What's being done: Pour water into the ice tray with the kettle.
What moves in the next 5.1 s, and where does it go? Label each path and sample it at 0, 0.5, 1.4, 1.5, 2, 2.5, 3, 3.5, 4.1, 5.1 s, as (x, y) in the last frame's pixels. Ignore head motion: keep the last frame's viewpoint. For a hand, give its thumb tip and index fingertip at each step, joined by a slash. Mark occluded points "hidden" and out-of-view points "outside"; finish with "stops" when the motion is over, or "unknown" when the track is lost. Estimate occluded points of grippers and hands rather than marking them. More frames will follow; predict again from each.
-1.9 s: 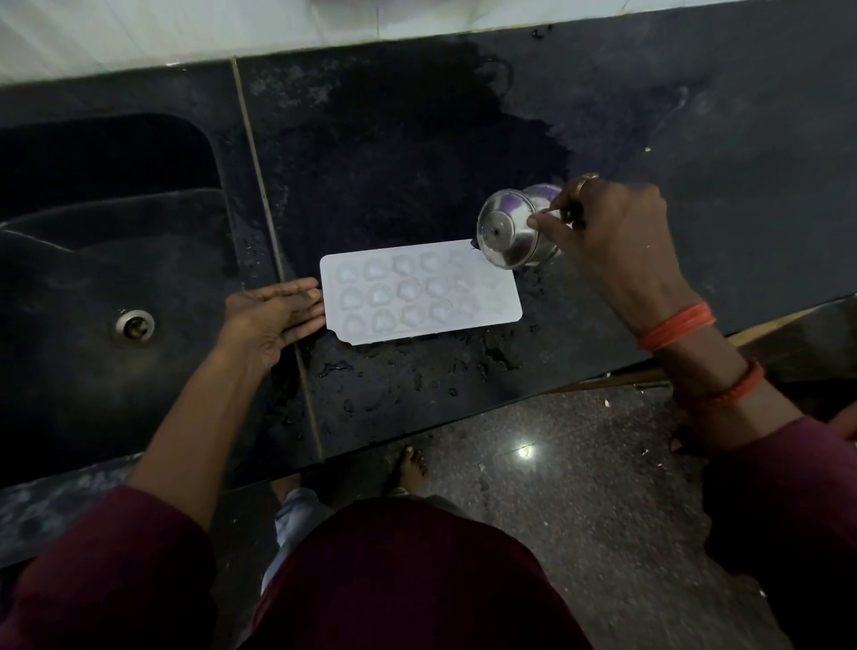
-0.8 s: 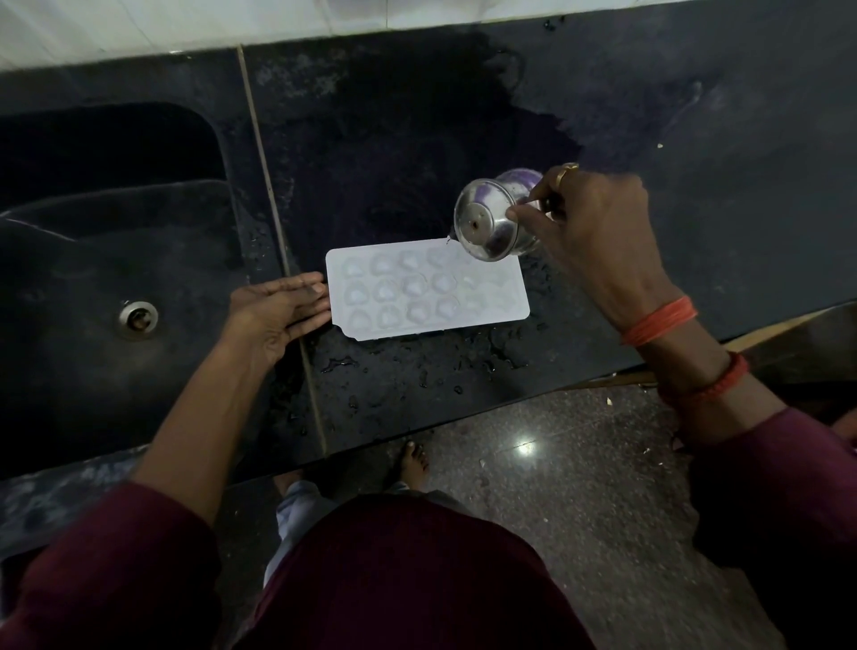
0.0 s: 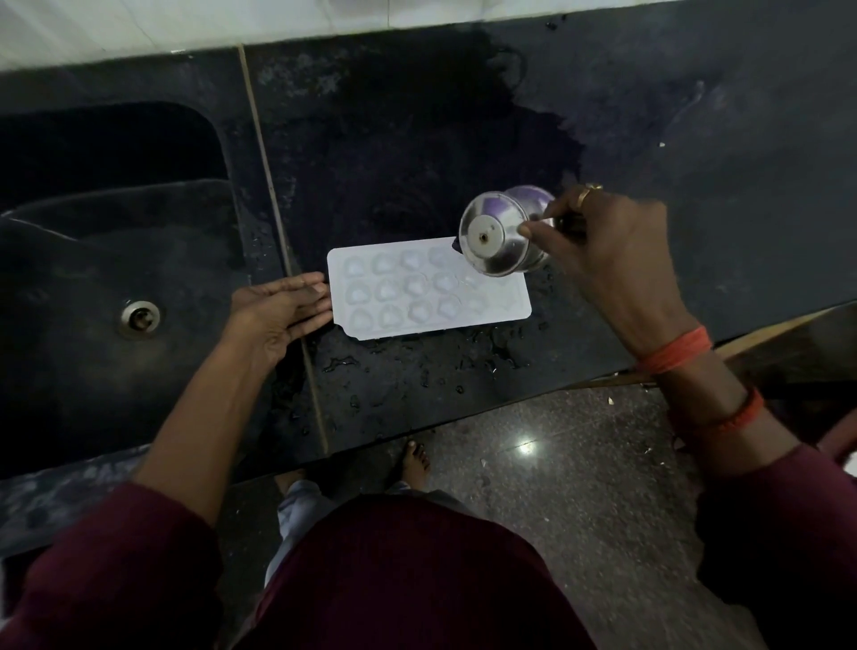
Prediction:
small steel kettle: (506, 230) (506, 244) (505, 249) (505, 249) (504, 262) (502, 275) (503, 276) (506, 274) (475, 280) (462, 280)
right hand: (523, 219)/(547, 215) (518, 240)/(535, 236) (513, 247)/(533, 241) (513, 248)/(533, 243) (517, 261)/(532, 253) (512, 281)/(527, 272) (510, 284)/(529, 275) (512, 281)/(530, 272) (488, 284)/(505, 274) (466, 292)/(495, 291)

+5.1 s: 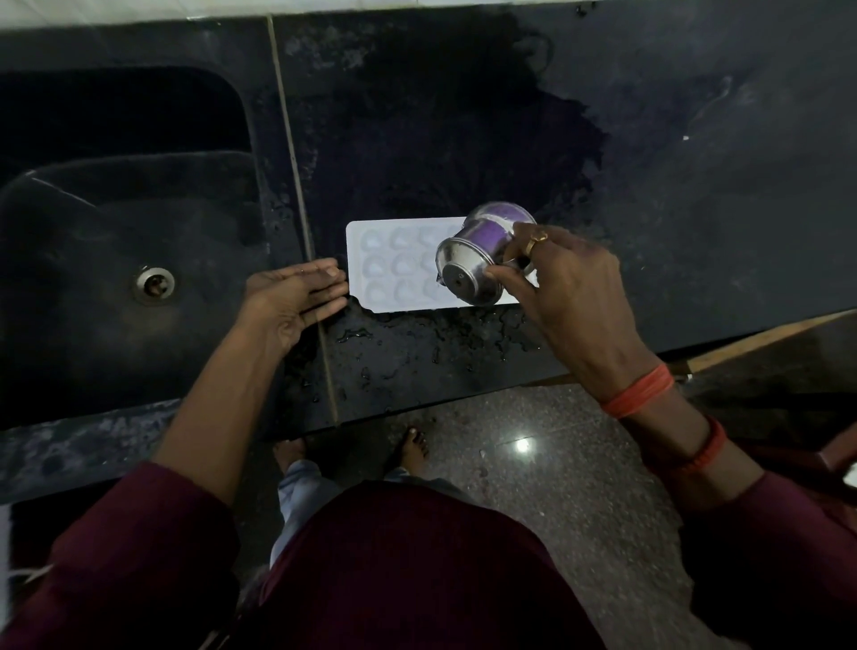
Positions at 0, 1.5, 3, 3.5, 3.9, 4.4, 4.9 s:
small steel kettle: (482, 253) (488, 216) (485, 189) (492, 186) (493, 185) (490, 180) (473, 171)
right hand: (487, 265)/(514, 267) (492, 228)/(519, 226) (491, 199)/(514, 194) (494, 198)/(519, 198) (498, 199)/(520, 199) (495, 194)/(519, 193) (490, 178)/(507, 173)

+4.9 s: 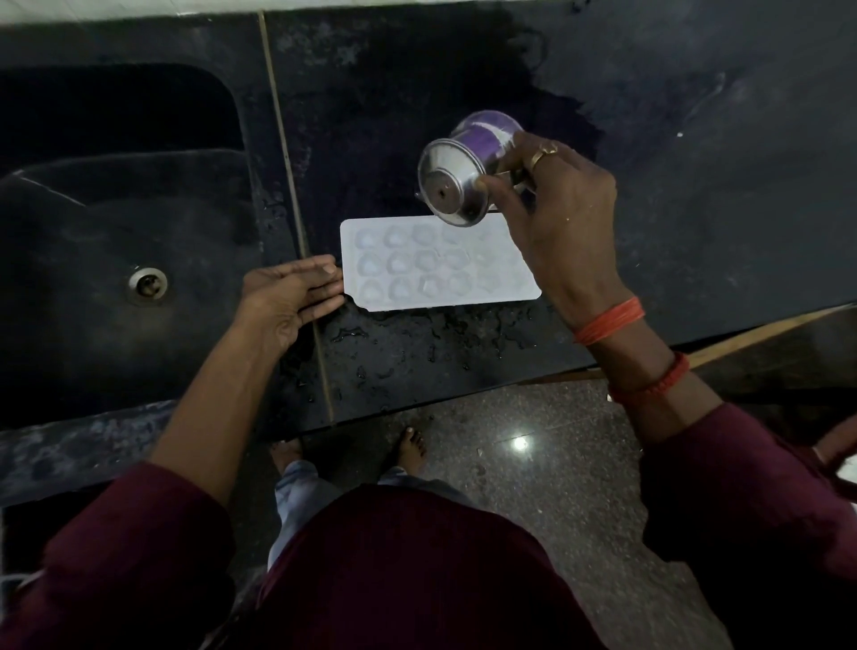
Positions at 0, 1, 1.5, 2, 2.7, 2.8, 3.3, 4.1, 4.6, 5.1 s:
small steel kettle: (467, 168) (442, 169) (441, 170) (444, 173) (441, 215) (442, 216) stops
right hand: (484, 174)/(502, 169) (452, 187)/(473, 186) (451, 189)/(471, 187) (461, 184)/(480, 182) (454, 232)/(469, 228) (454, 234)/(470, 231) (456, 233)/(475, 226) (457, 231)/(478, 230) (459, 232)/(479, 230) (466, 226)/(485, 228)

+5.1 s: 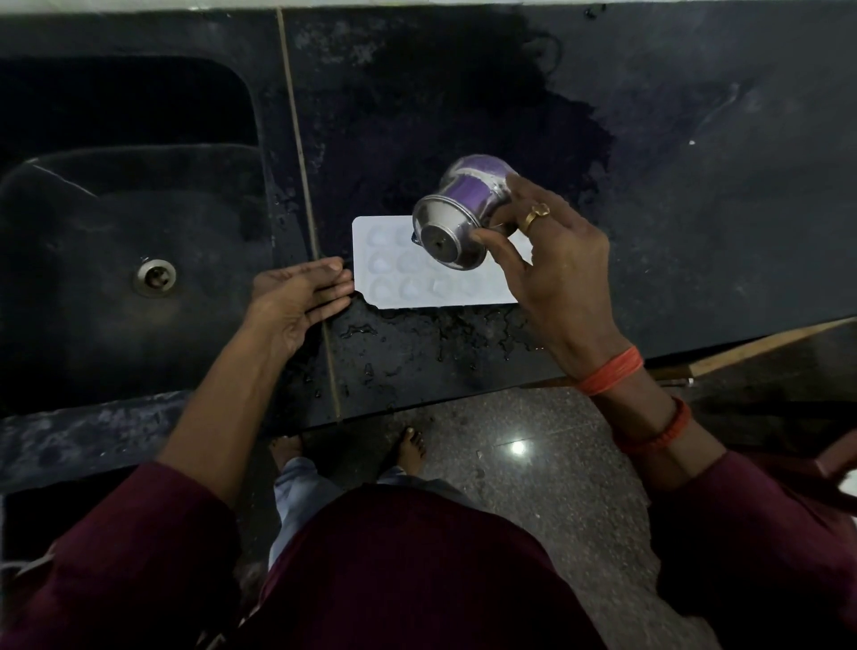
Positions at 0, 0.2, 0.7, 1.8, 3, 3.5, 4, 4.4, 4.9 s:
small steel kettle: (463, 212) (462, 222) (458, 241) (458, 242) (419, 236) (418, 236) (418, 228) (414, 219) (412, 213)
right hand: (482, 226)/(500, 228) (479, 244)/(493, 238) (470, 266)/(492, 269) (472, 266)/(490, 266) (431, 263)/(454, 262) (429, 265)/(453, 263) (432, 252)/(454, 254) (425, 244)/(452, 251) (423, 242)/(451, 240)

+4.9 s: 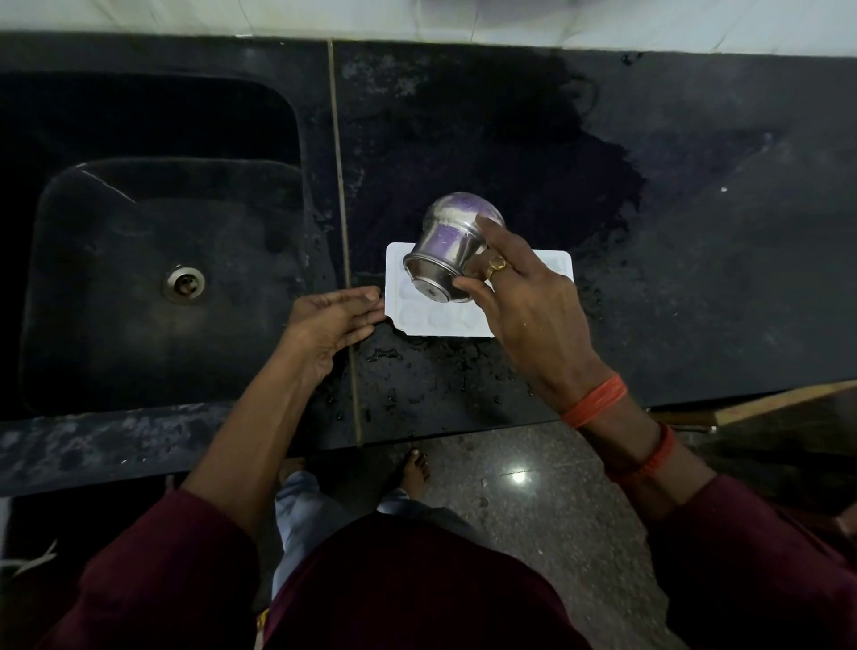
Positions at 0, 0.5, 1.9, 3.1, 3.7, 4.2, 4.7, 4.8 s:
small steel kettle: (453, 247) (454, 238) (454, 204) (459, 197) (470, 191) (468, 185) (477, 186) (478, 186)
right hand: (462, 276)/(488, 274) (465, 265)/(489, 272) (464, 232)/(490, 239) (470, 233)/(495, 229) (497, 187)/(510, 188) (508, 167)/(504, 193) (522, 175)/(518, 189) (534, 182)/(530, 192)

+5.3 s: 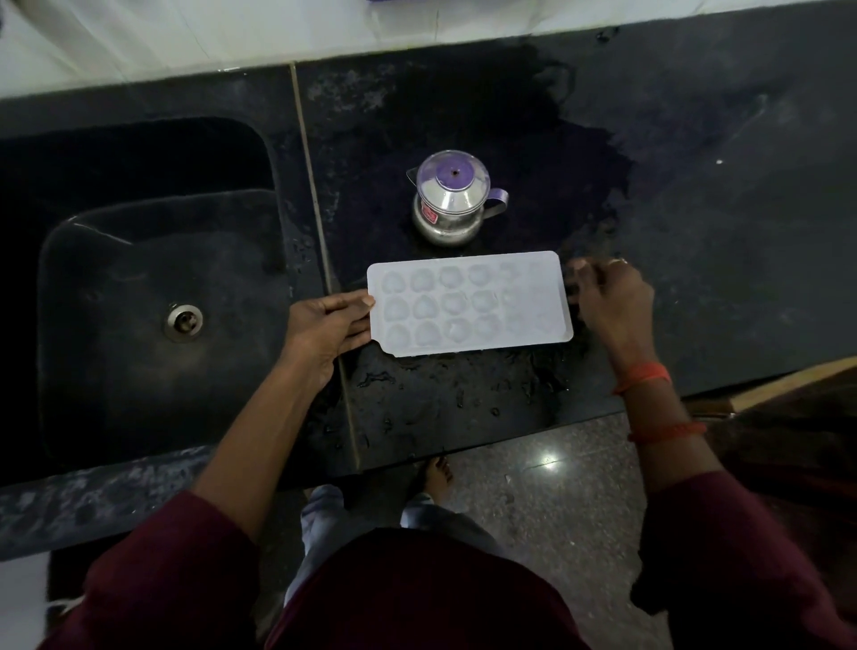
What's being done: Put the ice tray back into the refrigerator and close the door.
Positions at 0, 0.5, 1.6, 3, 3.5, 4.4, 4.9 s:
white plastic ice tray: (469, 303) (469, 304) (484, 313) (632, 447) (701, 620) outside outside
left hand: (373, 300)/(373, 296) (375, 299)/(374, 296) (388, 304)/(389, 296) (583, 352)/(591, 344) (691, 507)/(701, 501) outside outside
right hand: (581, 264)/(572, 270) (570, 286)/(564, 294) (584, 301)/(574, 300) (742, 561)/(725, 546) outside outside outside

